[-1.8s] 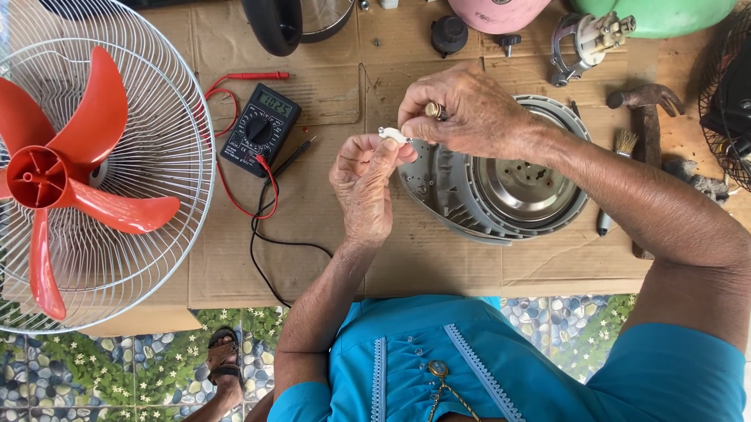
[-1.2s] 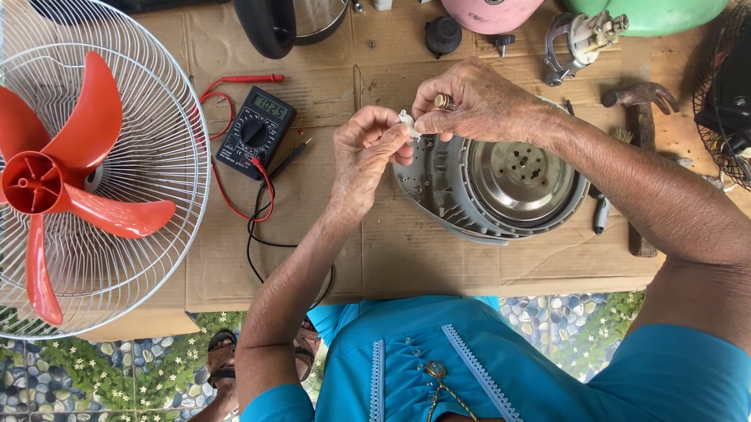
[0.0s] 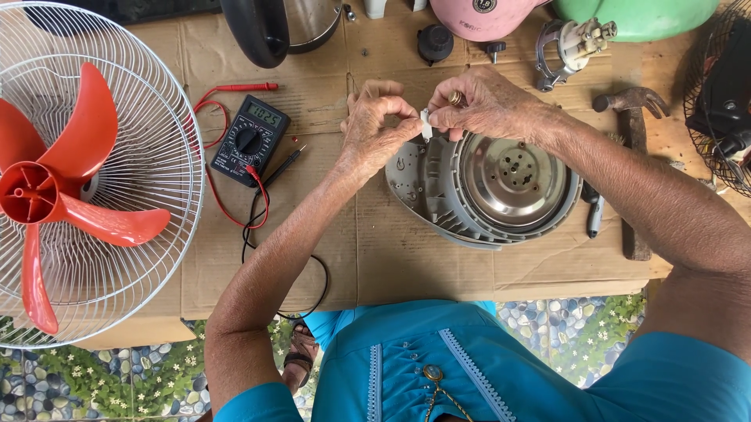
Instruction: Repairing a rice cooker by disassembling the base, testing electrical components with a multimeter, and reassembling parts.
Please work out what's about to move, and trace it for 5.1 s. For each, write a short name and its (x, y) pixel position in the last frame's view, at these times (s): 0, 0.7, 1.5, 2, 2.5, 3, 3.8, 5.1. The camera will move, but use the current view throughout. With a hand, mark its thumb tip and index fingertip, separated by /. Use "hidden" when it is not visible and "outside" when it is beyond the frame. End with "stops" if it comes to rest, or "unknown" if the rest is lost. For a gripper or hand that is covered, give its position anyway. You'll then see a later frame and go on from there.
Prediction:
gray rice cooker housing with round metal plate: (493, 182) (493, 182) (493, 182) (493, 182) (493, 182) (493, 182) (491, 174) (470, 213)
small white plastic part: (425, 124) (415, 135) (423, 139) (423, 143) (422, 142) (423, 142) (422, 138) hidden
clear tester screwdriver with brass cap: (454, 100) (484, 79) (450, 96) (433, 103) (426, 103) (426, 102) hidden (462, 124)
left hand: (422, 129)/(419, 125) (399, 133)/(403, 139) (406, 134)/(412, 143) (407, 135)/(412, 146) (404, 134)/(413, 145) (406, 140)/(413, 146) (406, 142)/(410, 148) (391, 166)/(390, 165)
right hand: (427, 121)/(432, 125) (464, 89)/(467, 89) (435, 116)/(434, 113) (428, 121)/(427, 122) (426, 127)/(422, 127) (432, 123)/(427, 129) (462, 105)/(462, 103) (449, 135)/(450, 132)

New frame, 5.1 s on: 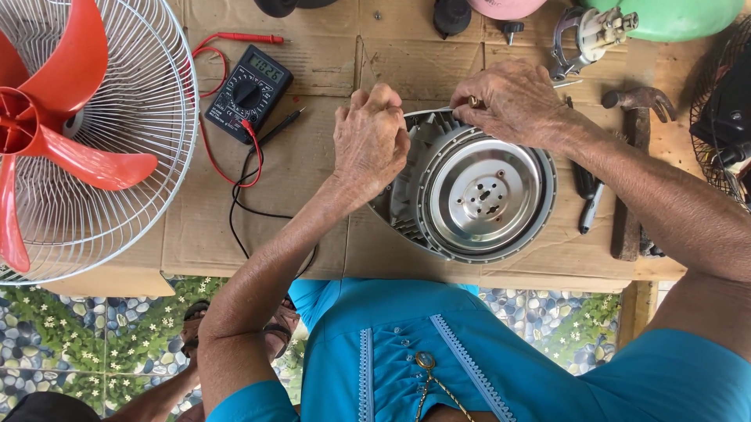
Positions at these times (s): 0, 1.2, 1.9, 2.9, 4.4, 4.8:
gray rice cooker housing with round metal plate: (472, 188) (466, 196) stops
clear tester screwdriver with brass cap: (472, 102) (458, 111) (463, 115) (466, 115) (467, 100) (533, 58)
left hand: (394, 137)/(393, 136) (389, 148)/(388, 151) (395, 144)/(393, 145) (398, 144)/(396, 145) (388, 150)/(395, 146) (374, 157)/(393, 142)
right hand: (457, 112)/(458, 109) (449, 119)/(449, 120) (453, 122)/(454, 126) (457, 124)/(454, 127) (459, 121)/(454, 117) (521, 68)/(514, 57)

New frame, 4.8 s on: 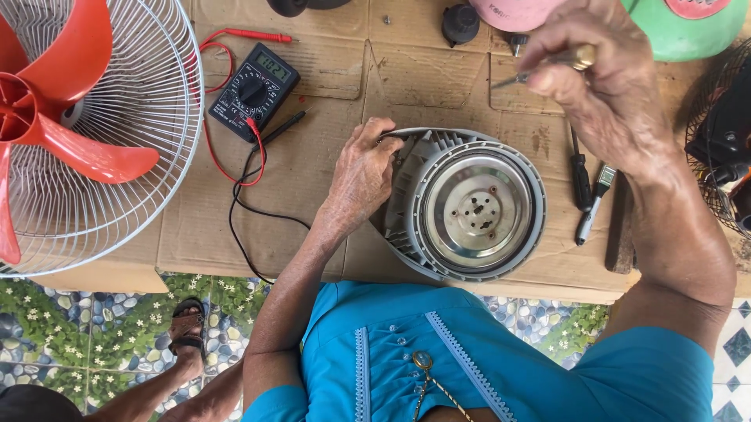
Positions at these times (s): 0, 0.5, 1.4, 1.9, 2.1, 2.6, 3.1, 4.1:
clear tester screwdriver with brass cap: (544, 69) (480, 136) (450, 140) stops
left hand: (377, 160)/(397, 146) (372, 168)/(391, 153) (373, 175)/(393, 159) (374, 174)/(393, 159) (374, 174)/(392, 160) (382, 176)/(393, 160) stops
right hand: (532, 79)/(525, 68) (477, 152)/(473, 133) (447, 160)/(446, 142) (434, 157)/(436, 139) (430, 153)/(432, 140) (424, 147)/(427, 135) (427, 146)/(430, 135) (437, 142)/(439, 136)

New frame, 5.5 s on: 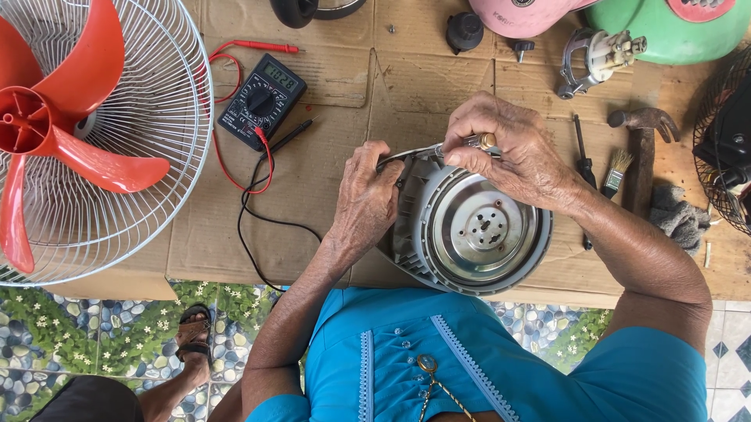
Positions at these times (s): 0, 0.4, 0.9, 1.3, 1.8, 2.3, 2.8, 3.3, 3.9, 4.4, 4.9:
clear tester screwdriver with brass cap: (453, 147) (443, 146) (432, 132) (435, 131) (436, 129) (441, 129) (443, 134) (441, 139) (440, 138) (467, 133) (461, 134)
right hand: (442, 154)/(445, 144) (423, 156)/(425, 148) (406, 151)/(419, 148) (409, 150)/(419, 144) (408, 150)/(418, 143) (413, 147)/(422, 140) (417, 150)/(426, 144) (415, 154)/(422, 147) (415, 151)/(422, 145) (456, 142)/(458, 130) (451, 140)/(453, 131)

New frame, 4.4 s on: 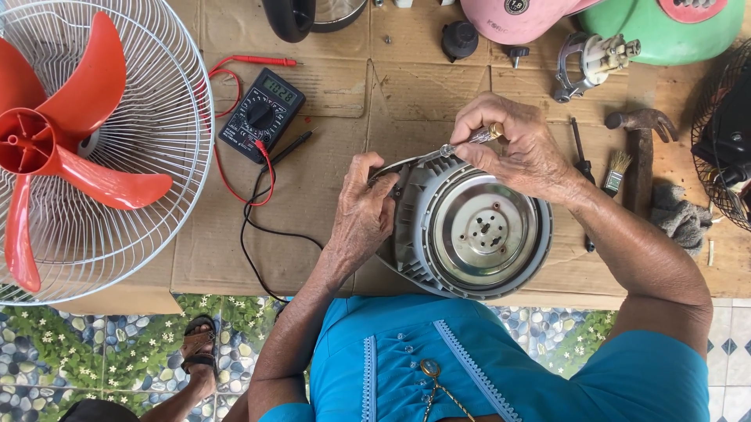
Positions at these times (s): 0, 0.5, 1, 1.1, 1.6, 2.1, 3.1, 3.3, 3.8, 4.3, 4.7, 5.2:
gray rice cooker housing with round metal plate: (468, 224) (469, 223) (469, 223) (469, 222) (473, 222) (489, 166) (482, 153) stops
clear tester screwdriver with brass cap: (464, 142) (458, 143) (454, 144) (456, 143) hidden hidden (484, 53) (486, 50) (482, 55) (477, 56) stops
left hand: (382, 198)/(395, 182) (383, 199)/(397, 181) (384, 197)/(398, 181) (383, 196)/(398, 180) (379, 190)/(401, 174) (393, 130)/(411, 123) (411, 104)/(400, 111) (410, 105)/(400, 108) (413, 111)/(403, 103) (405, 110)/(403, 117) (403, 113)/(409, 114) (401, 116)/(411, 112)
right hand: (453, 151)/(455, 138) (448, 149)/(450, 140) (443, 148)/(447, 138) (445, 148)/(451, 137) (540, 165)/(525, 161) (552, 118)/(537, 120) (484, 46)/(474, 44) (483, 42)/(478, 42) (482, 42)/(475, 44) (473, 46)/(468, 47) stops

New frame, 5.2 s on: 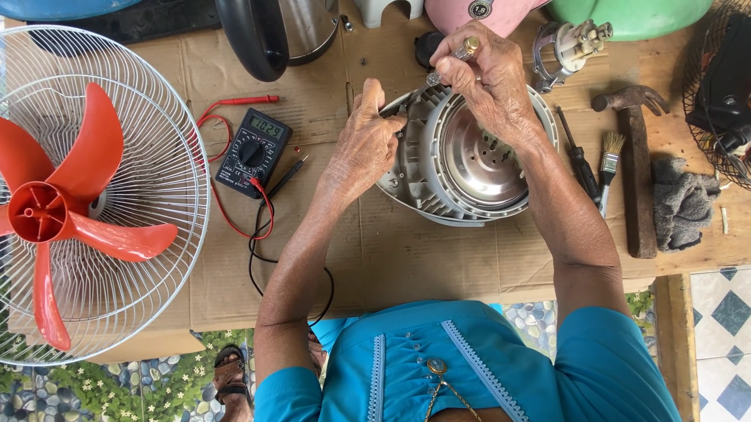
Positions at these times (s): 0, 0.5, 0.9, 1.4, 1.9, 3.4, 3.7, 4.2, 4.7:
gray rice cooker housing with round metal plate: (469, 154) (470, 152) (469, 152) (468, 152) (468, 152) (472, 152) (474, 152) (475, 135) (474, 102)
clear tester screwdriver with brass cap: (445, 69) (437, 64) (429, 66) (427, 65) (432, 74) hidden hidden hidden hidden
left hand: (386, 131)/(396, 126) (387, 130)/(383, 141) (389, 128)/(382, 144) (388, 129)/(381, 141) (392, 127)/(381, 145) (368, 144)/(388, 134) (371, 148)/(377, 118) (363, 146)/(359, 121) (372, 144)/(366, 112)
right hand: (438, 58)/(436, 60) (436, 54)/(438, 36) (428, 51)/(423, 36) (417, 53)/(417, 31) (430, 49)/(435, 45) (598, 122)/(582, 117) (542, 137)/(536, 139) (551, 132)/(552, 95) (499, 133)/(541, 18)

